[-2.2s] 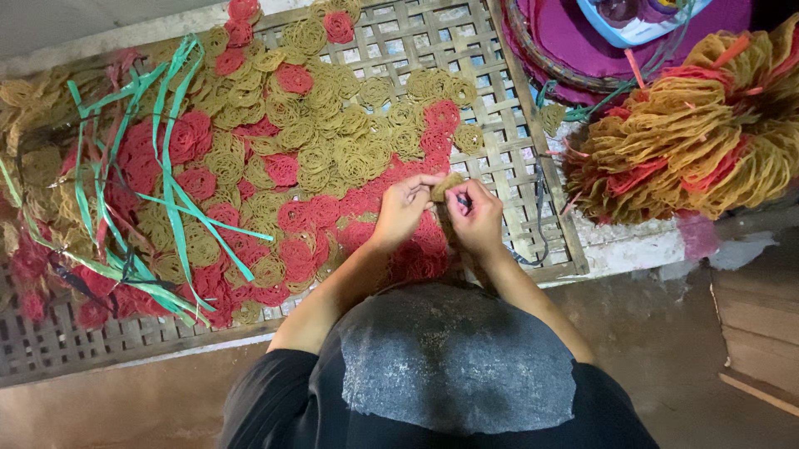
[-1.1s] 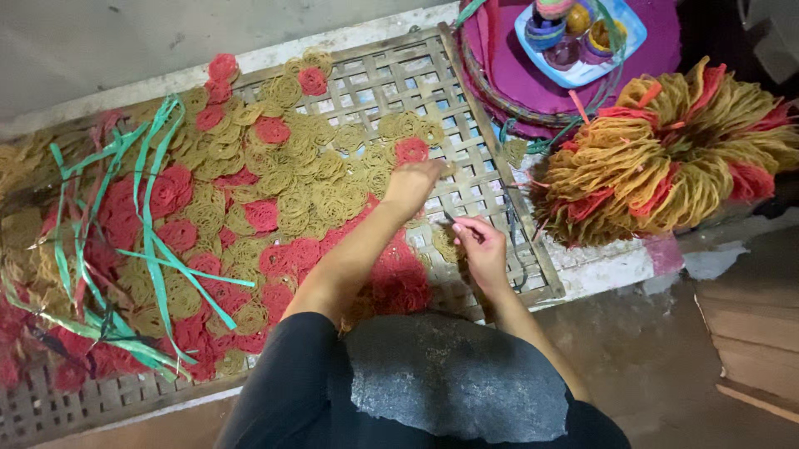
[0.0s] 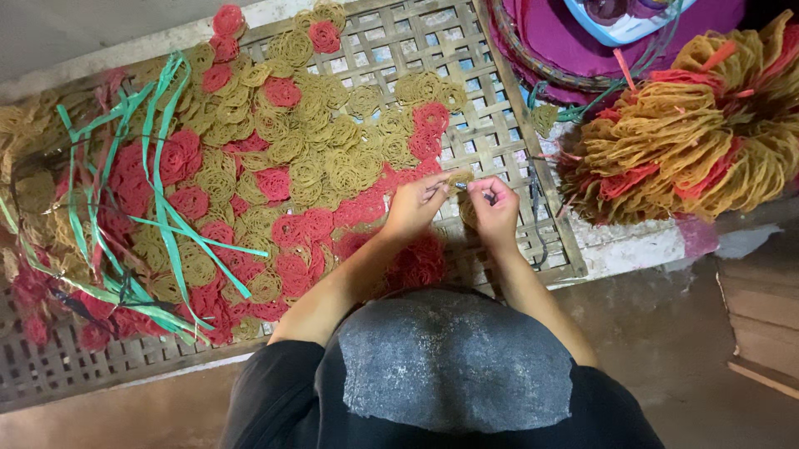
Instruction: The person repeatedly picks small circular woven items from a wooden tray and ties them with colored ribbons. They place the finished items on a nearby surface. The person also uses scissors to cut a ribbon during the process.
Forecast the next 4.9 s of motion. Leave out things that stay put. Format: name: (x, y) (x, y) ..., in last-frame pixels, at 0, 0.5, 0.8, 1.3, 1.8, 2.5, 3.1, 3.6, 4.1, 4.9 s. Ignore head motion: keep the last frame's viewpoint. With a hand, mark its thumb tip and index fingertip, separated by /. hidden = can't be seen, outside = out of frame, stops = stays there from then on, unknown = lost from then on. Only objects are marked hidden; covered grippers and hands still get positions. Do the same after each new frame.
black ribbon: (467, 188) (480, 198) (480, 199) (479, 195) (477, 206) (471, 198) (461, 190) (468, 194) (470, 195) (476, 188)
yellow woven disc: (458, 182) (459, 186) (460, 184) (461, 192) (469, 206) (474, 215) (464, 211) hidden hidden hidden
yellow woven disc: hidden hidden hidden hidden hidden hidden hidden (431, 171) (447, 184) (465, 207)
left hand: (450, 187)/(460, 171) (448, 197)/(457, 175) (453, 195)/(458, 176) (458, 187)/(463, 179) (457, 185)/(461, 176) (460, 188)/(458, 187) (399, 153)/(386, 129) (425, 167)/(435, 149) (444, 181)/(456, 163) (464, 178)/(473, 170)
right hand: (467, 175)/(466, 182) (464, 178)/(464, 184) (459, 178)/(460, 181) (461, 185)/(465, 181) (485, 202)/(482, 197) (488, 213)/(483, 206) (469, 191)/(463, 188) (442, 182)/(442, 184) (444, 178)/(448, 180) (489, 192)/(481, 176)

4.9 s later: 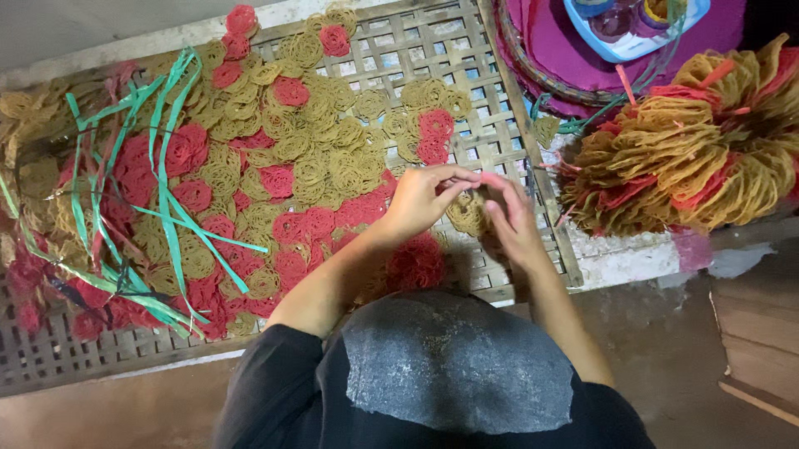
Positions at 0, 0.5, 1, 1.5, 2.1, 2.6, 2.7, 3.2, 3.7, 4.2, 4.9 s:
black ribbon: (476, 195) (480, 191) (470, 208) (481, 209) (469, 194) (468, 196) (464, 196) (476, 206) (469, 192) (451, 191) (456, 197)
yellow woven disc: hidden hidden (433, 181) (460, 209) (458, 210) hidden hidden hidden hidden hidden hidden
yellow woven disc: hidden hidden (405, 124) (405, 124) (406, 121) (434, 170) (439, 175) (462, 196) (458, 209) hidden hidden
yellow woven disc: hidden hidden hidden hidden hidden hidden hidden hidden hidden (378, 106) (421, 170)
left hand: (465, 185)/(474, 177) (436, 194)/(445, 171) (422, 174)/(431, 168) (449, 202)/(458, 192) (411, 136)/(422, 103) (424, 157)/(434, 145) (427, 163)/(437, 152) (452, 194)/(457, 188) (443, 124)/(443, 108) (394, 137)/(403, 105) (411, 161)/(424, 153)
right hand: (489, 200)/(482, 184) (487, 189)/(477, 194) (454, 197)/(458, 200) (470, 203)/(473, 194) (470, 201)/(465, 198) (456, 185)/(458, 186) (455, 187)/(457, 187) (465, 195)/(468, 188) (476, 193)/(464, 198) (453, 193)/(448, 189) (444, 191)/(446, 191)

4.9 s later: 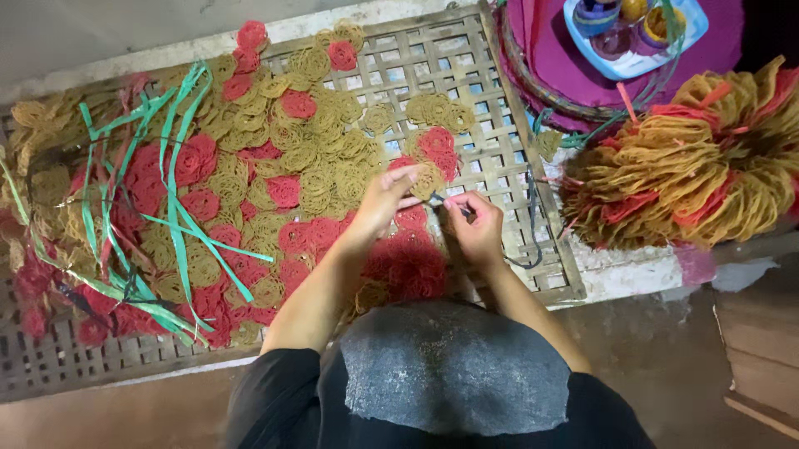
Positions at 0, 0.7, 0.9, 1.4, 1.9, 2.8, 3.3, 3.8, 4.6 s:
black ribbon: (459, 208) (472, 215) (473, 212) (477, 203) (466, 209) (483, 208) (480, 199) (477, 211) (476, 212)
yellow woven disc: (424, 181) (453, 214) (465, 216) (460, 220) hidden hidden hidden hidden hidden
yellow woven disc: hidden hidden hidden (414, 148) (423, 162) (462, 223) (454, 221) stops
red woven disc: (443, 165) (443, 165) (443, 165) (443, 165) (443, 165) (443, 165) (456, 166) (448, 185) (456, 192)
left hand: (415, 172)/(428, 164) (441, 206)/(451, 196) (451, 217)/(463, 207) (425, 157)/(415, 130) (415, 163)/(419, 153) (470, 202)/(479, 195) (445, 172)/(457, 163) (437, 185)/(444, 175) (441, 206)/(444, 193)
right hand: (448, 202)/(450, 203) (455, 204)/(453, 204) (483, 207)/(484, 187) (475, 210)/(471, 204) (458, 203)/(459, 206) (483, 208)/(483, 194) (480, 203)/(478, 201) (461, 197)/(463, 202) (459, 198)/(463, 204)

